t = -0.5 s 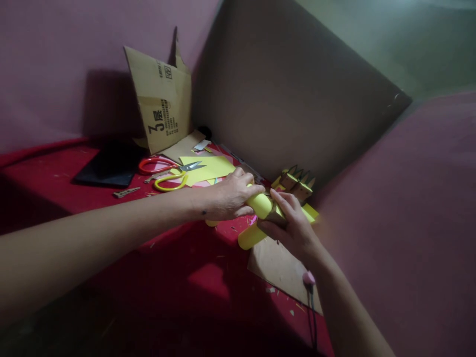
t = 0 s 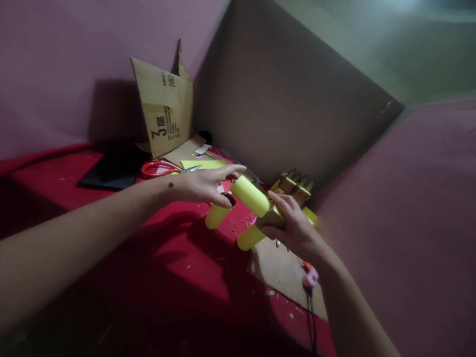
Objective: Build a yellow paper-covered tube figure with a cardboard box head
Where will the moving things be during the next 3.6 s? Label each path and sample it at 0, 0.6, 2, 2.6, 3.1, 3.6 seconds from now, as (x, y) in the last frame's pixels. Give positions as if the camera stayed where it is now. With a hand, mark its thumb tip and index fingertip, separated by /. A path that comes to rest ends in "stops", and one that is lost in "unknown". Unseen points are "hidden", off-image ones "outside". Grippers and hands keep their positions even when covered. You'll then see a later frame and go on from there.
left hand: (233, 203)/(247, 167) (228, 220)/(240, 185) (230, 220)/(239, 191) (235, 214)/(237, 170) (235, 212)/(238, 176) (235, 205)/(228, 173)
right hand: (264, 225)/(264, 192) (262, 225)/(259, 190) (256, 220)/(253, 192) (258, 222)/(257, 189) (260, 226)/(270, 190) unknown

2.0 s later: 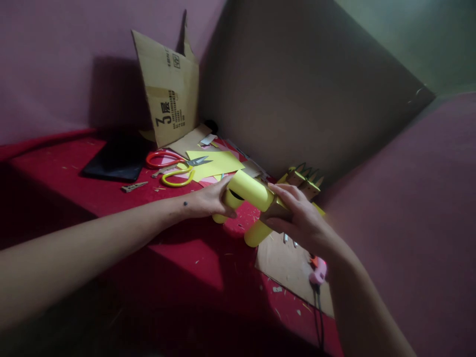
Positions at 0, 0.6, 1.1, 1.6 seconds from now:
left hand: (239, 215)/(248, 185) (245, 210)/(246, 162) (245, 207)/(248, 169) (244, 200)/(236, 165)
right hand: (267, 216)/(264, 186) (268, 219)/(268, 184) (271, 223)/(283, 186) unknown

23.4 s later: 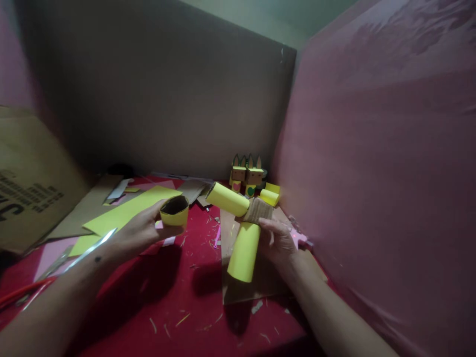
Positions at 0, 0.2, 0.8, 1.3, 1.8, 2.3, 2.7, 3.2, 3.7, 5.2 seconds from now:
cardboard box figure with two yellow tubes: (249, 218) (252, 217) (254, 218) (254, 217) (228, 200) (199, 212) (197, 223) (197, 221) (198, 224) (212, 212)
single yellow paper-covered tube: (175, 212) (171, 214) (176, 219) (177, 226) (202, 256) (212, 254) (214, 258) (213, 266) (210, 270) (218, 260)
left hand: (183, 226)/(181, 215) (184, 225)/(178, 218) (185, 230)/(184, 220) (183, 239)/(184, 231) (206, 278)/(214, 254) (220, 283)/(225, 236) (218, 281)/(226, 238) (207, 290)/(225, 249) (164, 248)/(166, 248) (198, 251)/(203, 235)
right hand: (260, 221)/(254, 202) (260, 220)/(257, 199) (261, 220)/(260, 199) (261, 217)/(263, 197) (225, 193)/(242, 177) (181, 211)/(204, 183) (180, 222)/(195, 199) (180, 222)/(194, 199) (174, 223)/(194, 198) (218, 271)/(223, 252)

